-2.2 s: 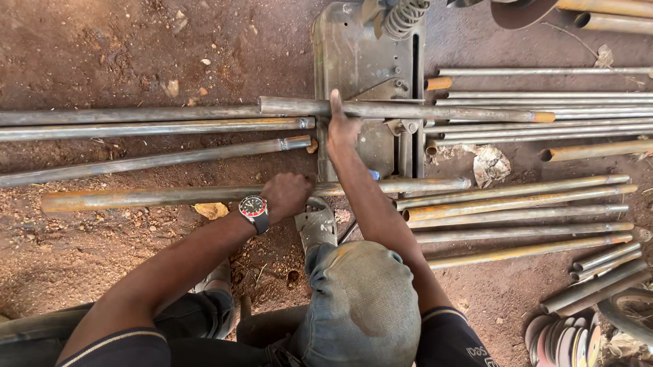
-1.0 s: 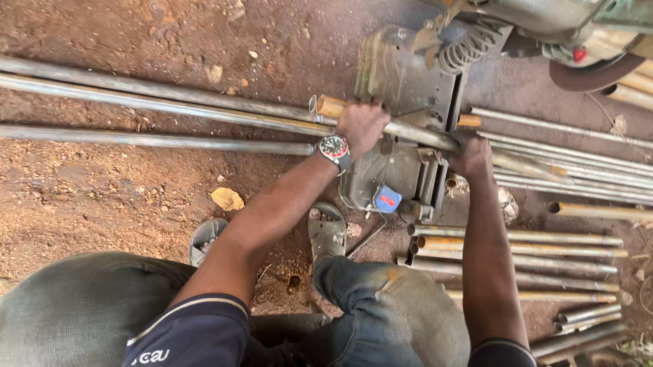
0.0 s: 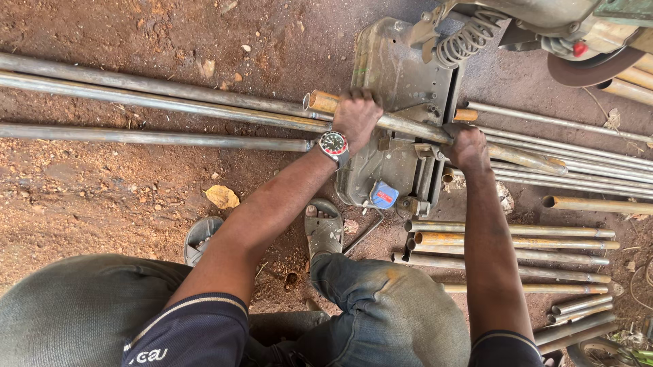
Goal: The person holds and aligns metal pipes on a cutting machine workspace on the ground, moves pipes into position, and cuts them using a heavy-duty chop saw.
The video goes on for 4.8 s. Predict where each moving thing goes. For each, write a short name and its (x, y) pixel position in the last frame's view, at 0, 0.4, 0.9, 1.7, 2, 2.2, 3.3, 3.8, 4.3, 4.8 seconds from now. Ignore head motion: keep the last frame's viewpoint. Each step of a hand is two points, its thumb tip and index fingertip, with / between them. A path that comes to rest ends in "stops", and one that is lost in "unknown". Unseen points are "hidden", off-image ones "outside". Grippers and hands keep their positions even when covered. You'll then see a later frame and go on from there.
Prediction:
rusty orange steel pipe with blue-marked tip: (434, 134) (405, 129) (309, 117) (236, 101) (239, 99) (239, 100) (256, 107) (229, 99) (226, 100) (226, 114)
grey steel pipe with orange tip: (434, 131) (406, 126) (315, 113) hidden hidden hidden hidden hidden hidden (236, 98)
chop saw head with green handle and blade guard: (592, 31) (592, 31) (592, 31) (592, 31) (592, 31) (569, 53) (504, 115) (499, 117) (496, 118) (491, 122)
left hand: (362, 112)/(359, 107) (334, 109)/(335, 107) (202, 115)/(194, 100) (223, 100)/(217, 109) (227, 99)/(220, 106) (231, 100)/(223, 107) (234, 94)/(227, 105) (238, 98)/(232, 109) (238, 103)/(231, 110) (233, 108)/(244, 85)
right hand: (436, 148)/(438, 131) (416, 142)/(417, 114) (354, 126)/(343, 107) (411, 162)/(421, 130) unknown

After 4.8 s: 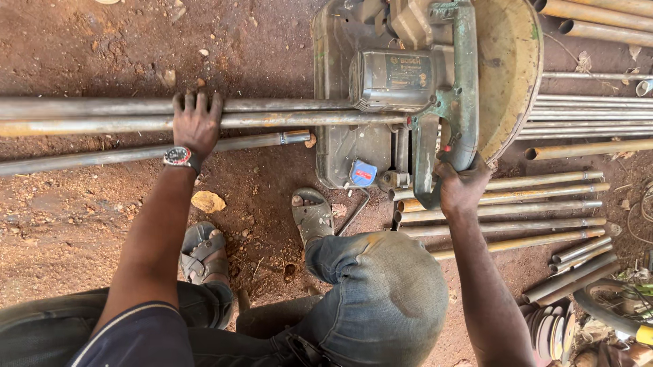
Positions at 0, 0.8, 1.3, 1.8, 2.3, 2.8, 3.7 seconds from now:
rusty orange steel pipe with blue-marked tip: (202, 122) (216, 121) (216, 122) (217, 121) (221, 133) (222, 156) (222, 156)
left hand: (208, 116)/(215, 91) (229, 117)/(214, 103) (234, 114)/(214, 97) (236, 114)/(214, 98) (240, 120)/(215, 104) (233, 114)/(219, 104) (232, 113)/(217, 117)
right hand: (443, 165)/(446, 154) (438, 168)/(441, 159) (435, 171)/(438, 162) (436, 171)/(440, 162) (437, 170)/(439, 163) (437, 174)/(440, 165) (437, 174)/(443, 168)

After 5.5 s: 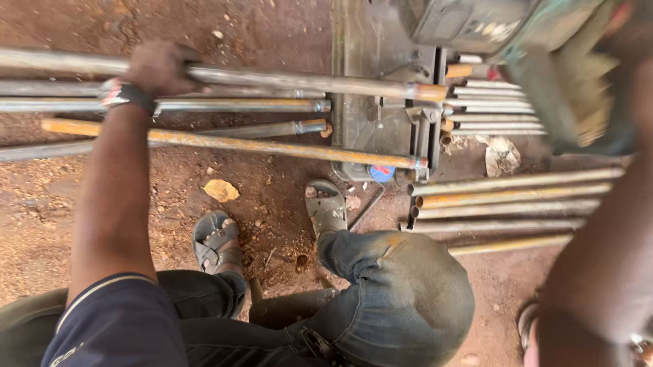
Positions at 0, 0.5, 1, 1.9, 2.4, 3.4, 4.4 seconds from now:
rusty orange steel pipe with blue-marked tip: (235, 144) (235, 144) (224, 143) (224, 129) (267, 156) (424, 127) (430, 96)
grey steel pipe with orange tip: (209, 75) (141, 53) (173, 74) stops
yellowish-grey steel pipe: (518, 181) (518, 181) (518, 181) (551, 186) (461, 114) (429, 95) (428, 91)
chop saw head with green handle and blade guard: (546, 41) (570, 7) (574, 0) outside stops
left hand: (214, 92)/(205, 61) (165, 88)/(154, 55) (223, 135)/(206, 108) (260, 150)/(236, 135) (293, 177)/(274, 166) (354, 108)/(353, 93) (352, 101)/(346, 76)
right hand: (580, 28)/(599, 30) (498, 34)/(544, 2) (612, 124)/outside (538, 174)/(543, 169) (425, 95)/(425, 84) (424, 129)/(418, 114) (425, 108)/(426, 84)

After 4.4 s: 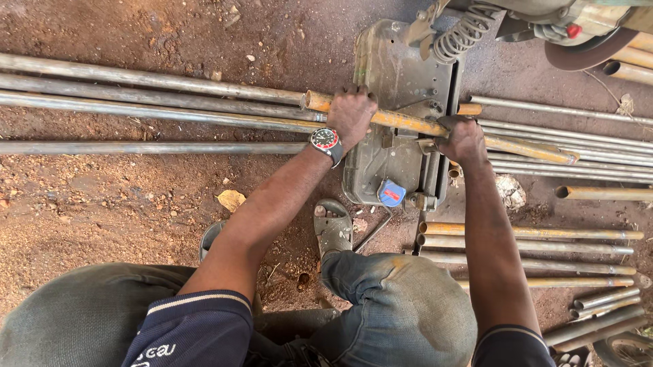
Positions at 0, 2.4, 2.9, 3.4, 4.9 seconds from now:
rusty orange steel pipe with blue-marked tip: (441, 129) (258, 108) (252, 111) (247, 109) (238, 123)
yellowish-grey steel pipe: (439, 125) (259, 102) (253, 105) (250, 103) (245, 108)
chop saw head with green handle and blade guard: (587, 25) (611, 56) (528, 102) (509, 108) (503, 114)
left hand: (365, 128)/(362, 104) (275, 106)/(270, 99) (279, 106)/(276, 98) (280, 105)/(276, 99) (261, 134)/(265, 95)
right hand: (434, 141)/(437, 119) (610, 62)/(624, 29) (511, 189)/(518, 167) (484, 198)/(488, 182) (475, 197)/(479, 187)

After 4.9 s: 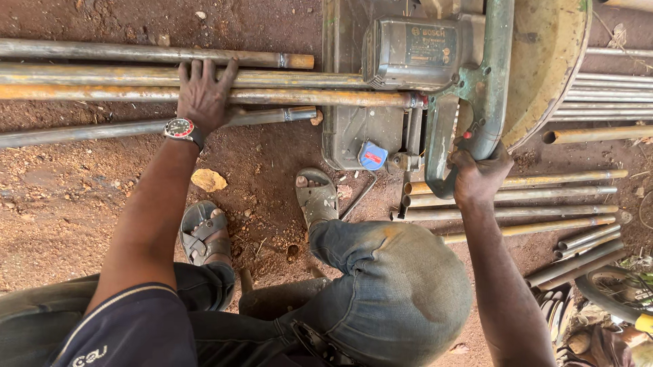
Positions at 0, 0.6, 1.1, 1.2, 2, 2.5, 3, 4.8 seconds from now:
rusty orange steel pipe with blue-marked tip: (204, 95) (210, 95) (205, 95) (205, 94) (196, 112) stops
yellowish-grey steel pipe: (209, 77) (222, 75) (219, 74) (219, 73) (221, 75) (221, 75) (215, 76) (173, 44)
chop saw head with green handle and blade guard: (488, 59) (477, 65) (475, 65) (475, 66) (475, 67) (475, 67) (473, 66) (565, 15)
left hand: (232, 105)/(230, 60) (250, 87)/(223, 69) (252, 88)/(224, 65) (252, 86)/(224, 65) (251, 82)/(220, 81) (253, 94)/(225, 70) (259, 85)/(230, 71) (142, 62)/(140, 38)
right hand: (461, 152)/(464, 141) (449, 157)/(454, 143) (444, 159)/(450, 145) (444, 159)/(451, 145) (443, 160)/(449, 146) (442, 161)/(447, 148) (439, 159)/(444, 147) (512, 3)/outside

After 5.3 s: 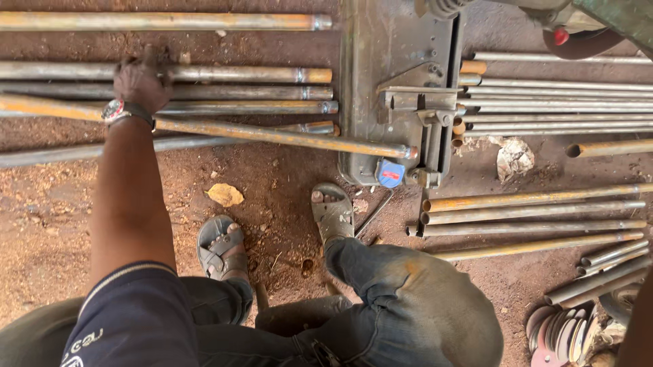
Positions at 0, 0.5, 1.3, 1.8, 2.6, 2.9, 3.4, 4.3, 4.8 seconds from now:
rusty orange steel pipe with blue-marked tip: (206, 126) (208, 126) (225, 129) (249, 154) (385, 130) (442, 115) (437, 99) (315, 92) (271, 103)
orange-yellow rusty steel pipe: (541, 197) (541, 197) (578, 210) (488, 119) (440, 102) (440, 102) (434, 97) (315, 93) (275, 99)
left hand: (171, 70)/(163, 45) (256, 133)/(251, 95) (265, 154)/(236, 135) (299, 178)/(273, 168) (333, 127)/(325, 127) (362, 107)/(360, 100) (358, 91)/(352, 90) (172, 91)/(174, 90) (269, 99)/(264, 107)

